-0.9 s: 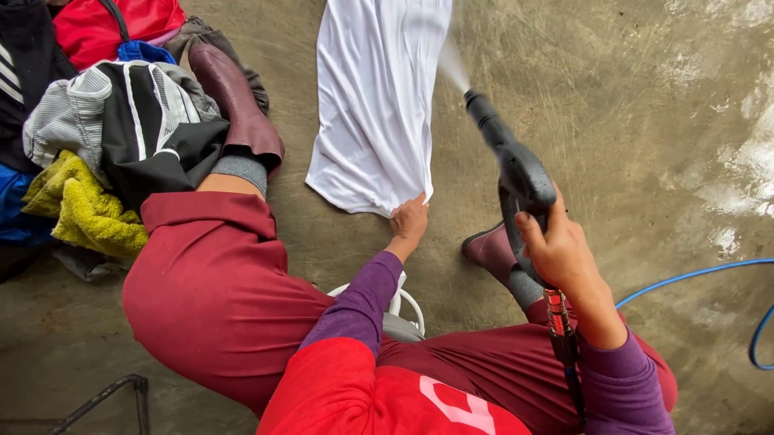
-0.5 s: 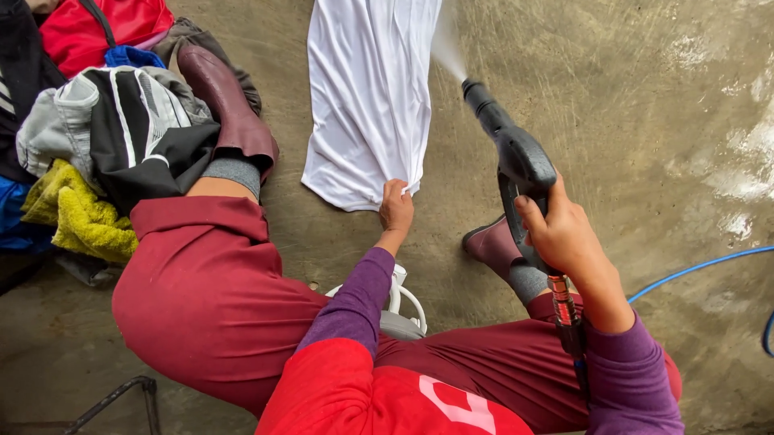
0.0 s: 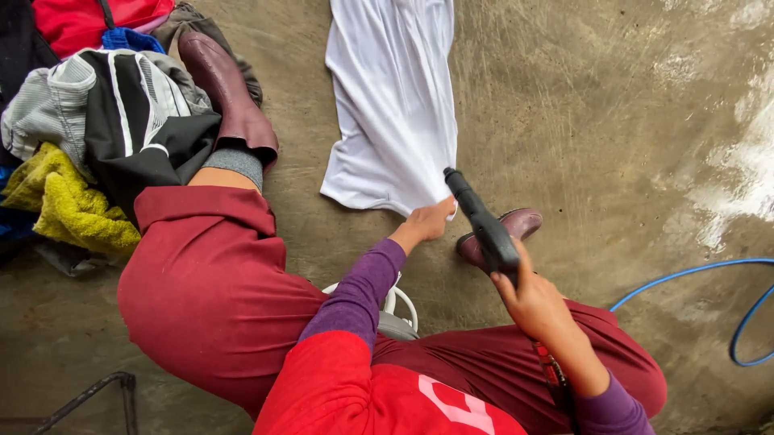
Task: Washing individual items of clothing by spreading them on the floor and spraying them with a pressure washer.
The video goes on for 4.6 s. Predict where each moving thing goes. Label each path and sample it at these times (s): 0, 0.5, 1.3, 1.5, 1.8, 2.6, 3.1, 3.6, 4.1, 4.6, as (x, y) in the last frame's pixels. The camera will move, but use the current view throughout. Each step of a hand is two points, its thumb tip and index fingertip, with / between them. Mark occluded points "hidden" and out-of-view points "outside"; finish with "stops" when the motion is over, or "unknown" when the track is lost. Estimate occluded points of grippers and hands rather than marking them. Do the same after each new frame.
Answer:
white garment: (393, 106) (407, 119) (405, 119) (404, 117) (406, 126) (405, 123) (406, 120) (408, 124) (402, 126) (402, 126)
black pressure washer gun: (487, 230) (482, 223) (435, 245) (426, 262) (459, 259) (462, 239) (490, 227) (535, 185) (536, 170) (534, 178)
left hand: (444, 221)/(454, 212) (401, 209)/(401, 190) (386, 235)/(383, 228) (384, 238)/(382, 228) (383, 242)/(389, 229) (395, 239)/(387, 238) (389, 242)/(387, 242) (410, 225)/(410, 223) (438, 253)/(431, 229) (431, 228)/(431, 220)
right hand: (496, 275)/(516, 238) (492, 267)/(508, 229) (454, 287)/(463, 247) (448, 298)/(454, 260) (477, 299)/(482, 262) (477, 288)/(488, 245) (495, 268)/(513, 241) (542, 232)/(552, 220) (540, 221)/(561, 193) (533, 228)/(552, 211)

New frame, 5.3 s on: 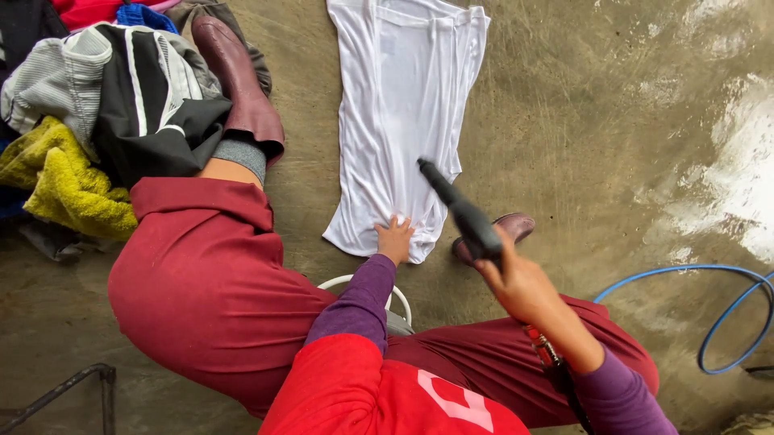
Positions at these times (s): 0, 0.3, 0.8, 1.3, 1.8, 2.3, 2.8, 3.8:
white garment: (402, 127) (398, 128) (398, 123) (399, 125) (400, 124) (403, 111) (430, 119) (430, 113)
black pressure washer gun: (467, 217) (461, 176) (426, 198) (478, 189) (528, 190) (553, 198) (489, 275) (541, 214)
left hand: (403, 253)/(412, 229) (401, 246)/(412, 231) (402, 237)/(412, 230) (400, 234)/(412, 228) (400, 225)/(406, 217) (379, 177)/(369, 167) (416, 223)/(418, 204) (409, 205)/(413, 207)
right hand: (479, 261)/(496, 228) (473, 234)/(490, 191) (443, 248)/(454, 208) (483, 241)/(502, 210) (528, 232)/(542, 236) (548, 254)/(560, 263) (503, 324)/(519, 287) (532, 264)/(549, 258)

